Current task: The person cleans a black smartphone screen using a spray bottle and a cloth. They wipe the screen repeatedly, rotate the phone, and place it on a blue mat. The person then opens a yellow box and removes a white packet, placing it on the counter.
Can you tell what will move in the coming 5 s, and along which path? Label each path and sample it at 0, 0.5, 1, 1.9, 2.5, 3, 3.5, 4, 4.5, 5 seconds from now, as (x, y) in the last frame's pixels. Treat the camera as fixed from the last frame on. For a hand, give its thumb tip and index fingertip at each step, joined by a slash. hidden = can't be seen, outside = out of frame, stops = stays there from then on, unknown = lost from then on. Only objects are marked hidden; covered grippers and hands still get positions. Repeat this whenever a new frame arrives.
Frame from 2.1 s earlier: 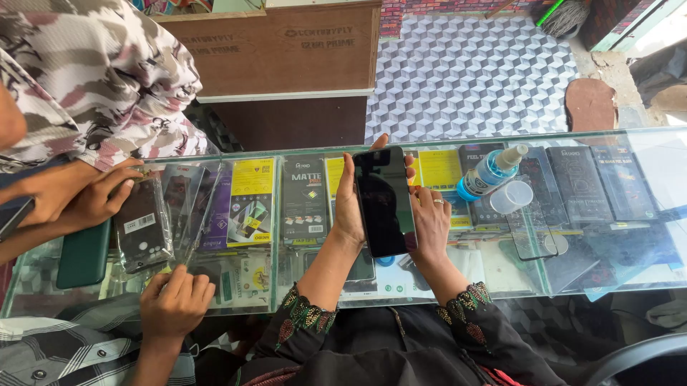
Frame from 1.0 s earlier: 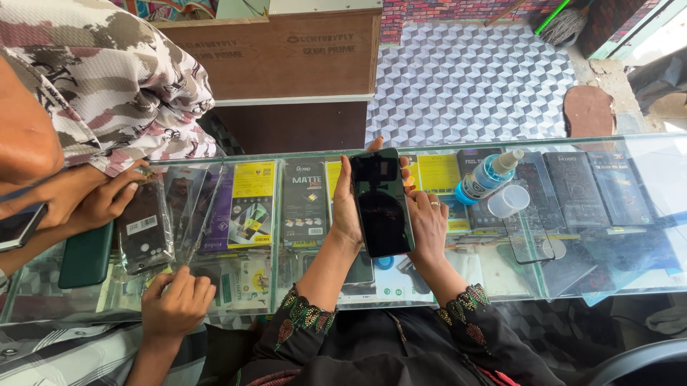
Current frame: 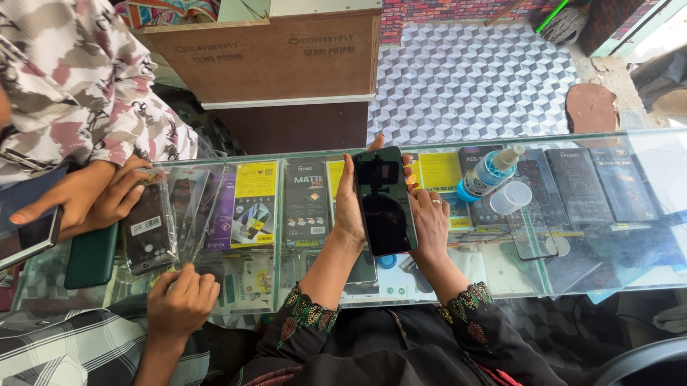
black smartphone: (384, 202) (384, 201) (383, 200) (381, 202) (384, 201) (372, 197) (371, 196) (370, 197) (370, 198) (376, 201)
left hand: (187, 269)/(183, 271) (202, 269)/(192, 281) (321, 209)/(361, 207) (337, 155)/(376, 139) (342, 156)/(381, 138) (327, 156)/(363, 136) (325, 156)/(362, 137) (325, 156)/(366, 140) (324, 155)/(375, 149) (329, 158)/(382, 153)
right hand: (398, 214)/(405, 194) (399, 215)/(405, 197) (401, 215)/(404, 198) (397, 218)/(402, 197) (400, 218)/(406, 199) (419, 210)/(400, 193) (413, 213)/(400, 190) (441, 195)/(439, 191) (415, 222)/(418, 209) (420, 223)/(423, 206)

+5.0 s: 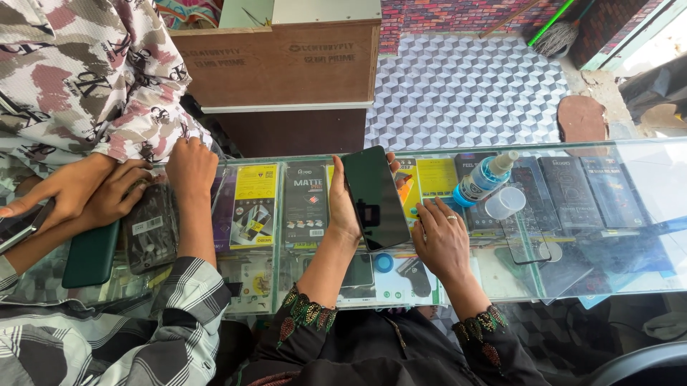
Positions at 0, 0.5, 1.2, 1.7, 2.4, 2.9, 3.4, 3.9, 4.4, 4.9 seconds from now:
black smartphone: (376, 198) (380, 199) (382, 201) (395, 208) (399, 211) (394, 208) (399, 212) (397, 211) (397, 212) (388, 207)
small dark cloth: hidden hidden hidden (415, 181) hidden hidden hidden hidden hidden (394, 232)
left hand: (331, 157)/(382, 152) (337, 156)/(388, 154) (342, 158)/(393, 159) (362, 160)/(400, 151) (374, 165)/(407, 154) (364, 160)/(400, 149) (370, 161)/(411, 158) (367, 161)/(407, 155) (370, 160)/(408, 153) (355, 160)/(394, 147)
right hand: (418, 222)/(421, 206) (425, 221)/(423, 208) (433, 215)/(436, 209) (418, 179)/(416, 171) (398, 178)/(386, 163) (402, 192)/(390, 171) (402, 211)/(389, 190) (385, 233)/(382, 207) (391, 200)/(378, 177) (392, 262)/(376, 241)

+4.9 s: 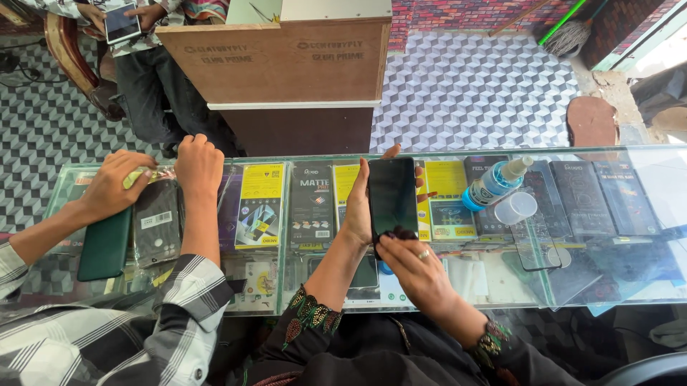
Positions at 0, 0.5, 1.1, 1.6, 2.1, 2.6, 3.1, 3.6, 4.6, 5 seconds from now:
small dark cloth: (399, 234) (412, 248) (401, 218) (401, 222) (400, 226) (400, 231) hidden hidden (432, 239) (433, 237)
left hand: (360, 160)/(399, 147) (359, 160)/(397, 146) (362, 161)/(400, 149) (371, 167)/(409, 152) (364, 167)/(403, 149) (360, 163)/(400, 150) (357, 162)/(396, 149) (355, 158)/(396, 148) (343, 158)/(380, 146) (343, 159)/(381, 147)
right hand: (396, 264)/(380, 243) (422, 253)/(418, 245) (409, 237)/(399, 215) (399, 188)/(394, 169) (404, 189)/(399, 169) (410, 260)/(397, 232) (407, 212)/(392, 192) (419, 206)/(402, 188) (440, 244)/(434, 237) (441, 244)/(432, 233)

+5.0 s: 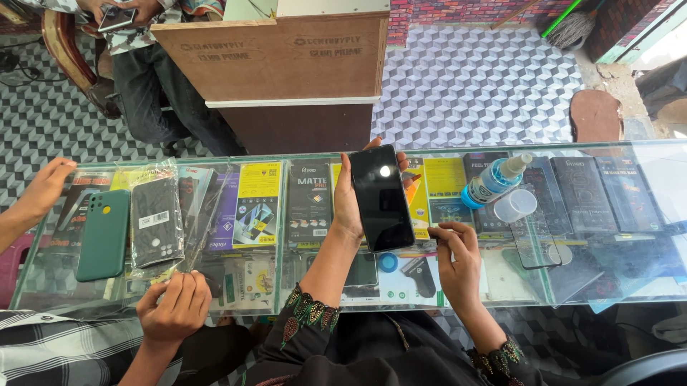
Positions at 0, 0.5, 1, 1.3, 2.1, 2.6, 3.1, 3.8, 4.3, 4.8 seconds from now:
black smartphone: (381, 198) (383, 199) (386, 204) (385, 199) (384, 195) (386, 191) (406, 207) stops
small dark cloth: (434, 234) (427, 240) (428, 238) (430, 246) (424, 247) (425, 242) hidden hidden hidden hidden
left hand: (342, 155)/(381, 143) (342, 154)/(382, 143) (347, 157)/(389, 149) (339, 154)/(391, 151) (335, 159)/(383, 149) (332, 159)/(377, 140) (371, 163)/(427, 187) (379, 159)/(415, 157) (384, 165)/(414, 149) (384, 169)/(412, 164)
right hand: (441, 241)/(432, 230) (431, 242)/(437, 208) (437, 236)/(432, 226) (437, 238)/(427, 238) (430, 232)/(414, 232) (430, 222)/(416, 223) (456, 173)/(446, 178) (416, 214)/(402, 197) (401, 207)/(389, 192) (412, 168)/(402, 154)

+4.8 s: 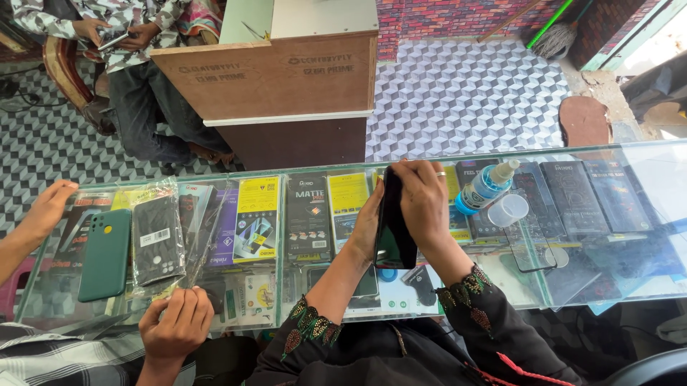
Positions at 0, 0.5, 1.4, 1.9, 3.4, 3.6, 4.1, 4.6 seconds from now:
blue spray bottle: (484, 188) (484, 188) (484, 188) (484, 188) (484, 188) (484, 188) (484, 188) (464, 215)
left hand: (379, 180)/(406, 175) (377, 176)/(402, 157) (391, 177)/(426, 193) (387, 174)/(428, 185) (385, 173)/(425, 183) (379, 173)/(425, 182) (372, 170)/(418, 178) (369, 170)/(415, 174)
right hand: (406, 179)/(396, 165) (417, 201)/(401, 181) (409, 178)/(400, 169) (425, 184)/(411, 176) (422, 182)/(408, 173) (443, 180)/(426, 164) (498, 196)/(531, 188) (457, 201)/(503, 177)

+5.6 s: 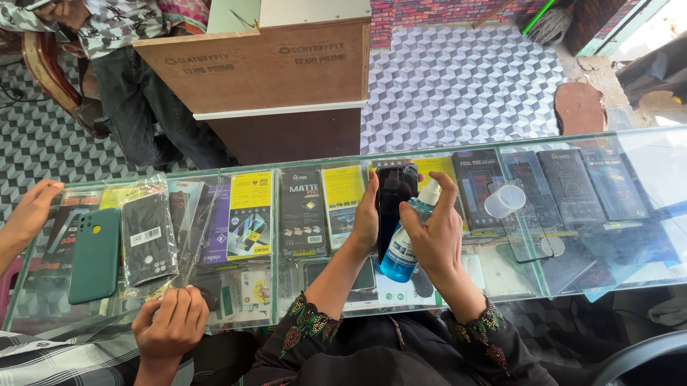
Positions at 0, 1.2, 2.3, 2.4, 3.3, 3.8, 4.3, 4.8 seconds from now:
black smartphone: (395, 212) (393, 213) (398, 214) (398, 211) (396, 211) (398, 212) (394, 208) (374, 193)
blue spray bottle: (409, 236) (478, 188) stops
left hand: (369, 172)/(409, 166) (363, 169)/(407, 160) (372, 175)/(404, 164) (371, 175)/(404, 161) (367, 170)/(399, 165) (371, 169)/(405, 159) (364, 165)/(403, 153) (331, 164)/(359, 140)
right hand: (406, 206)/(436, 174) (452, 203)/(459, 197) (413, 180)/(403, 164) (416, 177)/(406, 161) (408, 177)/(397, 158) (408, 188)/(397, 168) (400, 193)/(390, 180) (376, 225)/(403, 194)

